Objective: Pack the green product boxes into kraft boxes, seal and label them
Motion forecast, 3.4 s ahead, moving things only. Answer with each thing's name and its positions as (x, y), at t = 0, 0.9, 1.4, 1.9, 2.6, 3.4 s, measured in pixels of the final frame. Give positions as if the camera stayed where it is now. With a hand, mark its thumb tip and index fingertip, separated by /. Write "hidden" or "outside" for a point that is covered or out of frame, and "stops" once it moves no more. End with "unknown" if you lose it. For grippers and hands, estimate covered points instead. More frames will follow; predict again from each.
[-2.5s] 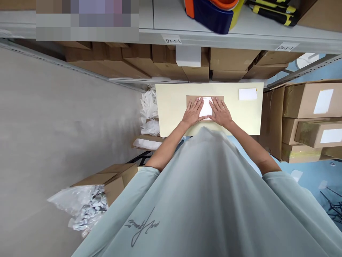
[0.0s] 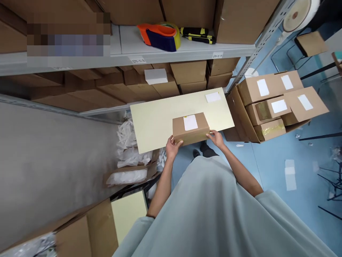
sealed kraft box with white label: (191, 128) (274, 134) (291, 123) (296, 116) (314, 137) hidden
left hand: (183, 140)/(176, 134) (246, 144)/(245, 140) (271, 140)/(268, 137) (274, 134)/(269, 132) (236, 145)/(233, 138) outside
right hand: (207, 135)/(206, 132) (282, 148)/(278, 144) (299, 132)/(292, 131) (299, 128)/(298, 127) (246, 139)/(246, 139) outside

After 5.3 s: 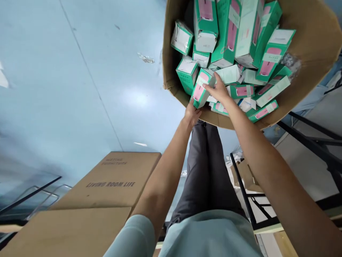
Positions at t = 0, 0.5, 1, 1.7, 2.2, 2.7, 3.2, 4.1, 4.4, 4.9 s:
green and pink product box: (203, 88) (205, 106) (277, 207) outside outside outside outside outside outside outside
left hand: (192, 97)/(197, 100) (193, 112)/(199, 117) outside outside outside outside outside outside outside outside
right hand: (200, 84)/(207, 71) (206, 89)/(214, 90) (283, 190)/(272, 181) outside outside outside outside outside outside outside

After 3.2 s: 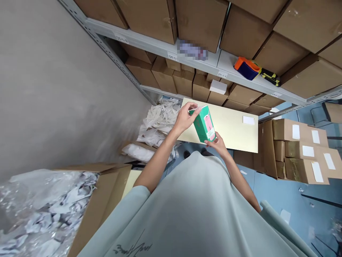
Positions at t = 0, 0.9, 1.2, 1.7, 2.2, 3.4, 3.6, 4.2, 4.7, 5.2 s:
green and pink product box: (204, 124) (221, 111) (220, 109) (221, 111) (224, 111) (221, 119) (220, 118) (226, 115) stops
left hand: (199, 108)/(197, 107) (223, 105)/(216, 96) (223, 104)/(216, 94) (219, 100)/(213, 93) (222, 127)/(216, 120) (215, 135)/(210, 130) (215, 134)/(209, 128) (219, 129)/(215, 125) (221, 128)/(214, 124) (224, 128)/(215, 123)
right hand: (203, 142)/(208, 134) (225, 124)/(222, 122) (219, 124)/(225, 115) (226, 125)/(222, 116) (228, 124)/(224, 117) (228, 108)/(226, 102) (228, 108)/(224, 101) (232, 106)/(232, 98) (233, 105)/(235, 95) (230, 104)/(233, 98)

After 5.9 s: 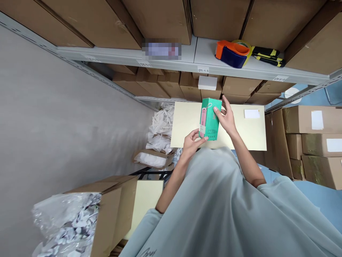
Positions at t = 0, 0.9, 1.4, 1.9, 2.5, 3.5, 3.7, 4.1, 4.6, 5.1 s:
green and pink product box: (211, 119) (212, 122) (213, 122) (211, 123) (210, 121) (212, 120) (209, 121) (194, 139) (199, 120) (196, 122)
left hand: (208, 139)/(202, 130) (207, 142)/(203, 133) (209, 139)/(204, 133) (208, 140)/(206, 131) (205, 136)/(202, 130) (203, 134)/(198, 130) (195, 129)/(200, 133) (186, 123)/(194, 126) (183, 129)/(188, 131) (188, 119)/(185, 123)
right hand: (215, 107)/(218, 94) (217, 111)/(215, 99) (214, 111)/(216, 101) (212, 112)/(212, 99) (212, 110)/(213, 98) (215, 113)/(219, 102) (210, 122)/(215, 108) (199, 152)/(193, 150) (207, 117)/(206, 111) (201, 121)/(202, 126)

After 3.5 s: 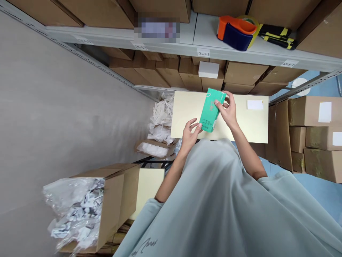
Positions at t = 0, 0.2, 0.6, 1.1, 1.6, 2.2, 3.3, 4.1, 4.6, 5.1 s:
green and pink product box: (212, 110) (209, 111) (193, 129) (197, 109) (195, 111) (182, 102) stops
left hand: (202, 123)/(197, 120) (194, 119)/(200, 123) (184, 112)/(193, 115) (182, 119)/(187, 121) (186, 107)/(183, 112) (175, 114)/(174, 116) (144, 171)/(149, 167) outside unknown
right hand: (215, 101)/(219, 89) (209, 111)/(215, 96) (197, 142)/(191, 140) (205, 105)/(205, 98) (200, 111)/(202, 116) (184, 95)/(186, 91) (151, 155)/(157, 150) outside outside outside

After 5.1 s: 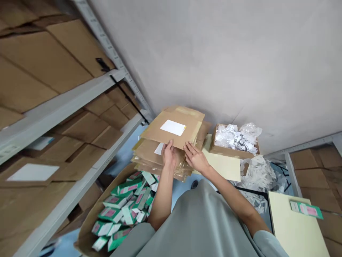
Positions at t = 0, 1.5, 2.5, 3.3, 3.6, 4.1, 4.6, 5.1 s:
foldable kraft box with old tape: (173, 127) outside outside outside outside outside outside outside
left hand: (174, 139)/(171, 141) outside outside outside outside outside outside outside
right hand: (187, 156)/(183, 148) outside outside outside outside outside outside outside

